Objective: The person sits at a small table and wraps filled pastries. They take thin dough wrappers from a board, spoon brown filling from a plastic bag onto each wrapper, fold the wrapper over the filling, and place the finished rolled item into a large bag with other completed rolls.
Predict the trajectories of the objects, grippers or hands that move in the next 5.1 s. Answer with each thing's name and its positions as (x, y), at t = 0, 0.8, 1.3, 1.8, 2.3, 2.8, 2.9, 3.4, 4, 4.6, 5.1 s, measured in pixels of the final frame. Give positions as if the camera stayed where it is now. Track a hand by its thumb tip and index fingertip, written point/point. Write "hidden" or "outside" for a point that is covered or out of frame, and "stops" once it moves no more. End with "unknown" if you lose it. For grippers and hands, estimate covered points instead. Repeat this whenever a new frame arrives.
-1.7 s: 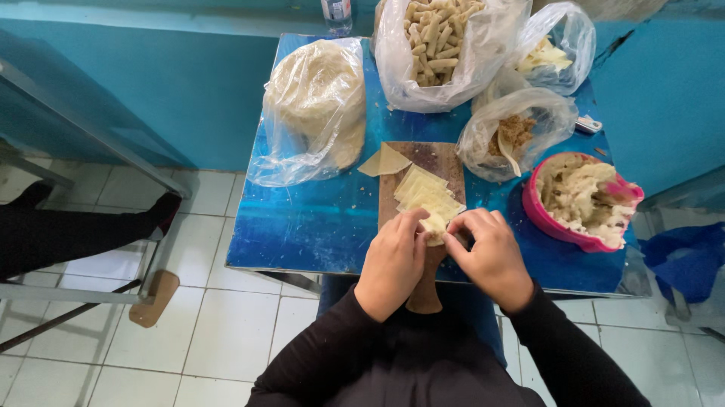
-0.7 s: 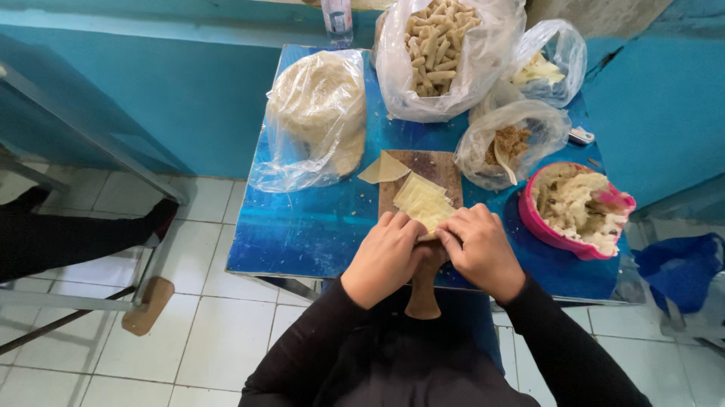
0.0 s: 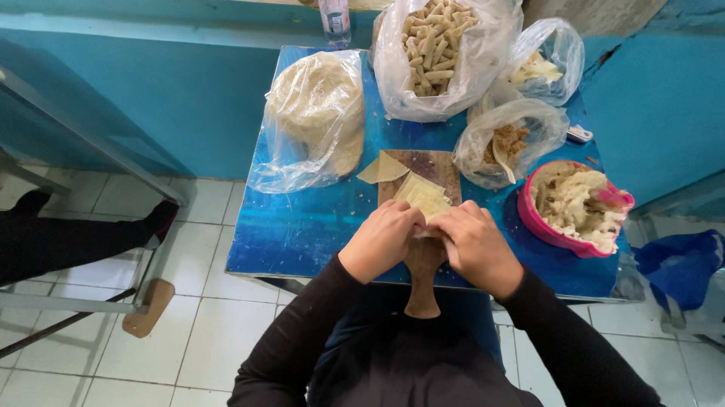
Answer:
white plastic spoon: (503, 161) (503, 161) (503, 161) (503, 161) (503, 161) (504, 159) (510, 162) (514, 142) (512, 155) (497, 179) (443, 223)
thin dough wrapper: (426, 225) (426, 223) (421, 211) (419, 211) (433, 204) (441, 53) hidden hidden hidden hidden hidden
left hand: (411, 234)/(420, 228) (408, 231)/(413, 228) (408, 223)/(412, 216) (408, 222)/(413, 203) (421, 219)/(427, 195) (443, 63)/(435, 21) (437, 70)/(426, 27) (452, 124)/(460, 97) (405, 223)/(401, 215) (402, 224)/(396, 219) (407, 226)/(400, 222)
right hand: (438, 237)/(431, 227) (438, 232)/(433, 224) (436, 219)/(431, 214) (437, 226)/(423, 213) (441, 207)/(436, 193) (502, 183)/(506, 159) (504, 169)/(505, 156) (534, 140)/(527, 138) (529, 145)/(523, 146) (536, 170)/(522, 173) (481, 247)/(455, 225)

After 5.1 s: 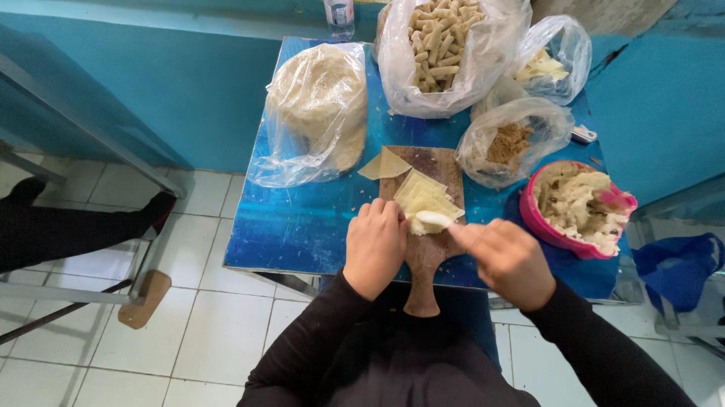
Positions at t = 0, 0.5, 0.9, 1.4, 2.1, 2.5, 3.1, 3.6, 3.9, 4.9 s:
white plastic spoon: (443, 222) (526, 148) (528, 162) stops
left hand: (407, 223)/(400, 220) (411, 221)/(411, 211) (416, 223)/(422, 208) (414, 230)/(425, 209) (408, 230)/(416, 224) (416, 232)/(414, 222) (409, 212)/(412, 216) (412, 206)/(410, 211) (415, 207)/(409, 210) (408, 220)/(413, 215)
right hand: (481, 247)/(455, 224) (531, 155)/(527, 144) (445, 227)/(455, 221) (443, 225)/(443, 218) (432, 231)/(430, 223) (434, 220)/(433, 218) (426, 223)/(435, 221) (422, 227)/(434, 219) (422, 227)/(434, 217) (434, 221)/(431, 216)

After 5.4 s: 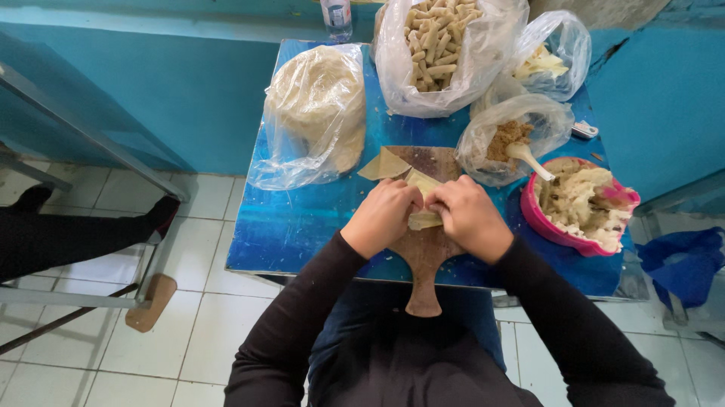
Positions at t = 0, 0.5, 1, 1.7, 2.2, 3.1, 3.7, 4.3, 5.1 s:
white plastic spoon: (529, 159) (529, 159) (529, 159) (529, 159) (529, 159) (528, 144) (520, 141) (523, 144) (468, 196)
thin dough wrapper: (425, 206) (424, 201) (424, 206) (416, 194) (442, 203) hidden hidden hidden hidden
left hand: (408, 209)/(415, 207) (410, 204)/(414, 201) (409, 212)/(412, 209) (409, 203)/(415, 189) (431, 209)/(436, 204) (427, 151)/(428, 132) (410, 222)/(401, 218) (415, 221)/(406, 217) (407, 218)/(399, 212)
right hand: (433, 209)/(431, 203) (432, 202)/(435, 196) (431, 212)/(435, 208) (437, 211)/(421, 191) (454, 203)/(450, 180) (529, 145)/(538, 143) (542, 128)/(542, 131) (541, 136)/(540, 134) (502, 185)/(493, 188)

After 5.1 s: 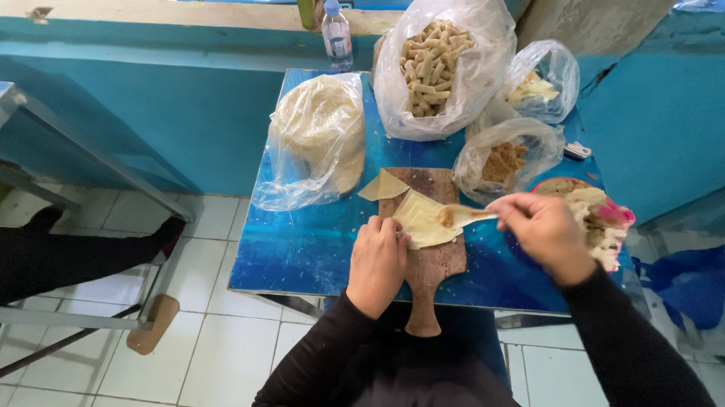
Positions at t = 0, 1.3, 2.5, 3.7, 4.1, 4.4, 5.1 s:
white plastic spoon: (466, 216) (522, 176) stops
thin dough wrapper: (428, 227) (437, 227) (429, 227) (426, 220) (426, 214) (423, 216) (409, 209)
left hand: (406, 238)/(399, 232) (420, 232)/(426, 209) (423, 232)/(421, 230) (412, 227)/(418, 222) (412, 219)/(416, 218) (413, 219)/(414, 216) (408, 222)/(406, 199)
right hand: (499, 205)/(490, 208) (460, 226)/(463, 223) (434, 228)/(438, 227) (440, 224)/(430, 220) (431, 220)/(431, 213) (429, 221)/(428, 215) (429, 206)/(415, 187)

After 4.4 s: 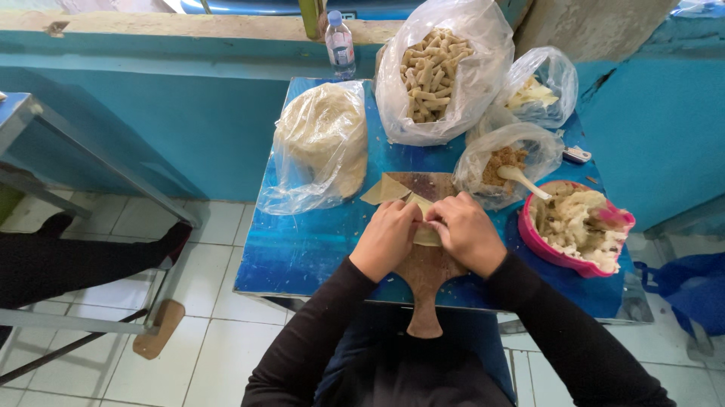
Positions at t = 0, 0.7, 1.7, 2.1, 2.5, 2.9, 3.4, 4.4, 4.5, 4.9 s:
white plastic spoon: (522, 180) (522, 180) (522, 180) (521, 195) (526, 200) (526, 200) (526, 197) (527, 172) (525, 179) (521, 194)
thin dough wrapper: (425, 220) (410, 214) (437, 117) hidden hidden hidden hidden hidden hidden hidden
left hand: (415, 224)/(417, 220) (411, 227)/(409, 204) (425, 147)/(439, 110) (438, 366)/(445, 332) (440, 348)/(435, 329) (436, 341)/(431, 326) (438, 282)/(433, 262) (419, 244)/(407, 241) stops
right hand: (431, 225)/(430, 219) (432, 210)/(417, 192) (432, 240)/(435, 227) (527, 218)/(534, 203) (551, 203)/(558, 190) (567, 286)/(617, 241) (538, 226)/(545, 209) (524, 156)/(537, 152) (523, 159)/(539, 156) (519, 212)/(536, 204)

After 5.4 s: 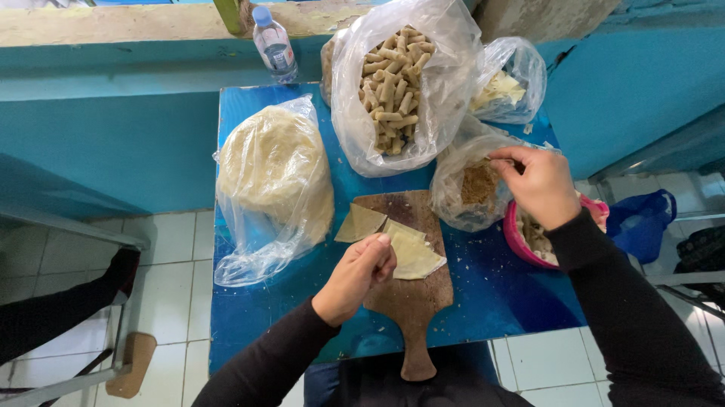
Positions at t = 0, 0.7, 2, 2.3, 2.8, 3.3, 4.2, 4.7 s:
white plastic spoon: (485, 162) (501, 184) (485, 189) (484, 203) stops
thin dough wrapper: (416, 259) (416, 259) (413, 259) (413, 259) (409, 263) (405, 264) (402, 249) (403, 251)
left hand: (383, 239)/(379, 264) (385, 273)/(375, 270) (395, 266)/(393, 258) (399, 266)/(401, 244) (399, 273)/(405, 254) (396, 288)/(404, 265) (392, 276)/(399, 268) (395, 269)/(397, 263)
right hand: (498, 161)/(496, 153) (537, 172)/(529, 174) (497, 207)/(499, 191) (433, 260)/(438, 249) (426, 258)/(426, 247) (426, 271)/(420, 261) (425, 269)/(414, 259) (418, 260)/(423, 254)

